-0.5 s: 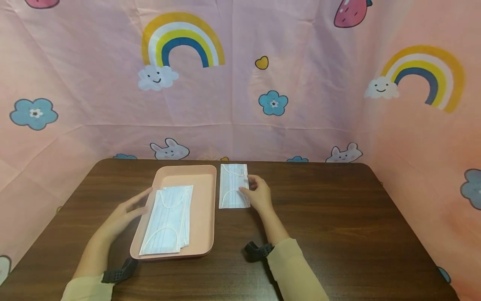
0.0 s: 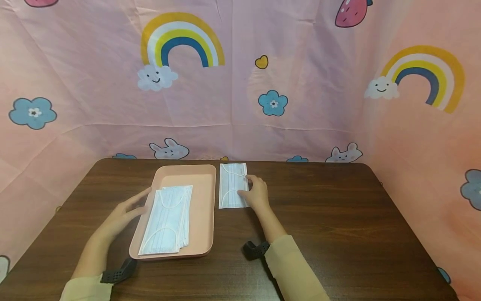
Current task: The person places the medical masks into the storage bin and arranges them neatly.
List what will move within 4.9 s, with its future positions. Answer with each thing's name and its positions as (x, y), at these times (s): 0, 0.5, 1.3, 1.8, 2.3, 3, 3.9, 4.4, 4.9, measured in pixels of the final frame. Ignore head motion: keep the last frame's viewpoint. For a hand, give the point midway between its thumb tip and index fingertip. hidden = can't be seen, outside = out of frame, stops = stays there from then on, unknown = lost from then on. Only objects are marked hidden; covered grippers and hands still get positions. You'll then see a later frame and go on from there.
light blue medical mask: (234, 186) (235, 184) (241, 184) (242, 184) (241, 181) (228, 175) (179, 197) (167, 207) (165, 215)
right hand: (235, 184) (235, 183) (240, 182) (238, 184) (237, 181) (226, 176) (176, 196) (163, 204) (164, 212)

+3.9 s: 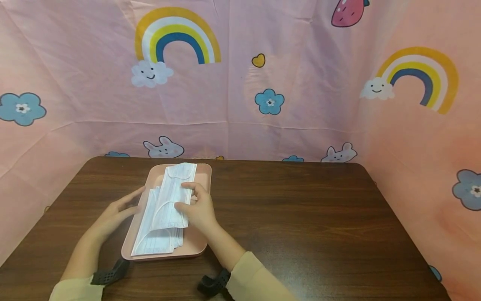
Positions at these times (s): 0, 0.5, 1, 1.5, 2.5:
light blue medical mask: (174, 196) (161, 207) (159, 215) stops
right hand: (171, 196) (158, 204) (159, 211) (157, 215) (163, 207)

